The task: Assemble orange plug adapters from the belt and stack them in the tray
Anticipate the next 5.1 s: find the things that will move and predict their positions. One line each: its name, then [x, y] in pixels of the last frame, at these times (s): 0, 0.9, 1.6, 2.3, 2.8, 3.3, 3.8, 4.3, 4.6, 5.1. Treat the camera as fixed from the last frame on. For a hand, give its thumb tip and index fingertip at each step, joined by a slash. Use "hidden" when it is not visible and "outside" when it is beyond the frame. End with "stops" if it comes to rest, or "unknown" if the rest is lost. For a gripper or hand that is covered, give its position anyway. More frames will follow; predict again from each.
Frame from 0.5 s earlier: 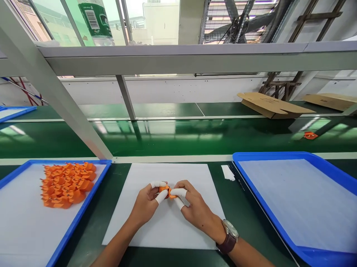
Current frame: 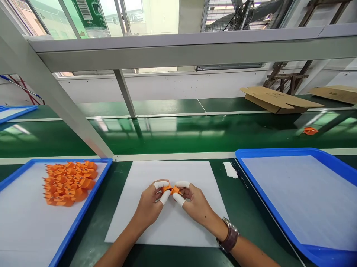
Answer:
orange plug adapter: [171, 190] [173, 190] [171, 186] [161, 183] [98, 178] [18, 197] [37, 180] [40, 178] stops
left hand: [167, 193]/[169, 185] [170, 195]/[173, 186] [169, 193]/[171, 181] [164, 191]/[162, 176] [105, 181]/[91, 171] [28, 189]/[26, 191] [43, 175]/[42, 175] [32, 172]/[15, 164] [150, 192]/[150, 176] [165, 200]/[171, 183]
right hand: [175, 194]/[175, 185] [179, 193]/[173, 185] [181, 182]/[176, 181] [192, 192]/[186, 200] [191, 195]/[182, 196] [190, 196]/[184, 197] [189, 196]/[183, 197] [186, 197]/[183, 201] [178, 205]/[176, 198] [175, 211]/[174, 204]

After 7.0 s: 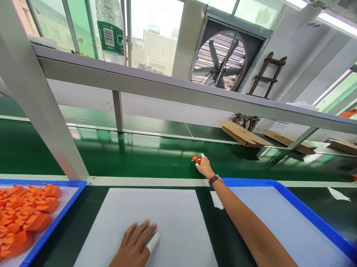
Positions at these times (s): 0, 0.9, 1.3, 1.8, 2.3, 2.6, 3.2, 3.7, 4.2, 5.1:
orange plug adapter: [197, 159] [151, 236] [157, 233] [176, 232] [173, 231] [172, 230] [169, 233] [165, 224] [165, 227] [166, 228]
left hand: [156, 264]/[142, 261] [154, 226]/[157, 219] [155, 226]/[156, 215] [155, 235]/[162, 219] [158, 235]/[162, 222] [161, 243]/[165, 221] [158, 240]/[163, 225] [157, 237]/[164, 221] [158, 238]/[164, 219] [156, 238]/[162, 225]
right hand: [196, 161]/[198, 155] [154, 256]/[156, 208] [162, 254]/[163, 210] [169, 239]/[166, 219] [169, 236]/[167, 231] [169, 232]/[166, 226] [168, 237]/[162, 231] [165, 234]/[161, 228] stops

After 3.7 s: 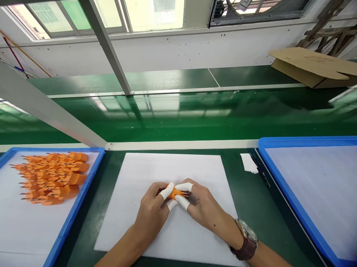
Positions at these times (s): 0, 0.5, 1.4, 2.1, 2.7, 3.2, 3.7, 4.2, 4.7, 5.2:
orange plug adapter: [175, 193] [175, 191] [177, 191] [179, 190] [161, 176] [62, 185] outside [11, 183] stops
left hand: [172, 196]/[176, 185] [173, 197]/[176, 184] [170, 198]/[175, 190] [169, 197]/[180, 185] [165, 187]/[164, 175] [47, 214]/[36, 196] outside unknown
right hand: [178, 197]/[173, 192] [180, 196]/[174, 189] [181, 197]/[176, 191] [180, 196]/[176, 185] [178, 195]/[182, 189] [184, 196]/[185, 193] [188, 196]/[187, 195] [186, 194]/[187, 195] [185, 191]/[183, 189] [190, 193]/[185, 190]

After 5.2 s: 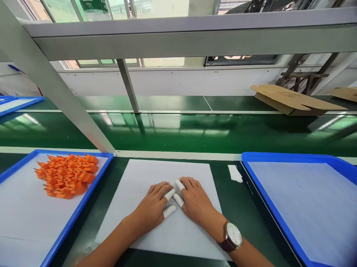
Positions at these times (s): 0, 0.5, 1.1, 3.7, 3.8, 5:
left hand: [173, 205]/[172, 201] [169, 206]/[171, 200] [167, 203]/[173, 202] [168, 203]/[170, 200] [167, 202]/[170, 200] [162, 196]/[170, 199]

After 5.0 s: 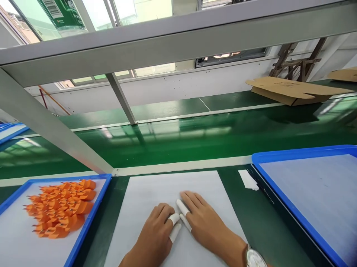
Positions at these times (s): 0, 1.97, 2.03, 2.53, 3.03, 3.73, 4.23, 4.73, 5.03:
left hand: [170, 223]/[180, 224] [189, 241]/[179, 206] [189, 240]/[179, 206] [189, 244]/[179, 210] [187, 242]/[178, 209] [178, 233]/[180, 232] [179, 247]/[192, 257] [175, 245]/[190, 261] [176, 238]/[193, 238]

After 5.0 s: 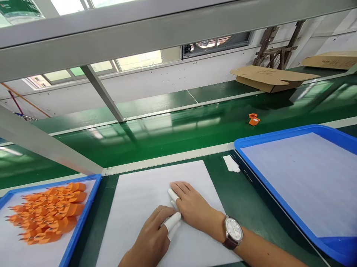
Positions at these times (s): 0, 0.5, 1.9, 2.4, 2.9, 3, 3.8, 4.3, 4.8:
orange plug adapter: [254, 120] [254, 120] [223, 122] [123, 198] outside outside [127, 242] [133, 225] [142, 202]
left hand: [166, 224]/[181, 221] [170, 219]/[177, 206] [171, 215]/[172, 203] [159, 203]/[159, 186] [161, 212]/[167, 201] [159, 211]/[166, 200] [167, 210]/[165, 194] [169, 211]/[166, 200] [169, 211]/[166, 200]
right hand: [178, 202]/[177, 203] [183, 202]/[174, 197] [218, 126]/[223, 123] [169, 180]/[159, 163] [168, 212]/[164, 200] [168, 218]/[164, 211] [174, 205]/[167, 199] [174, 209]/[164, 204] [173, 207]/[165, 201]

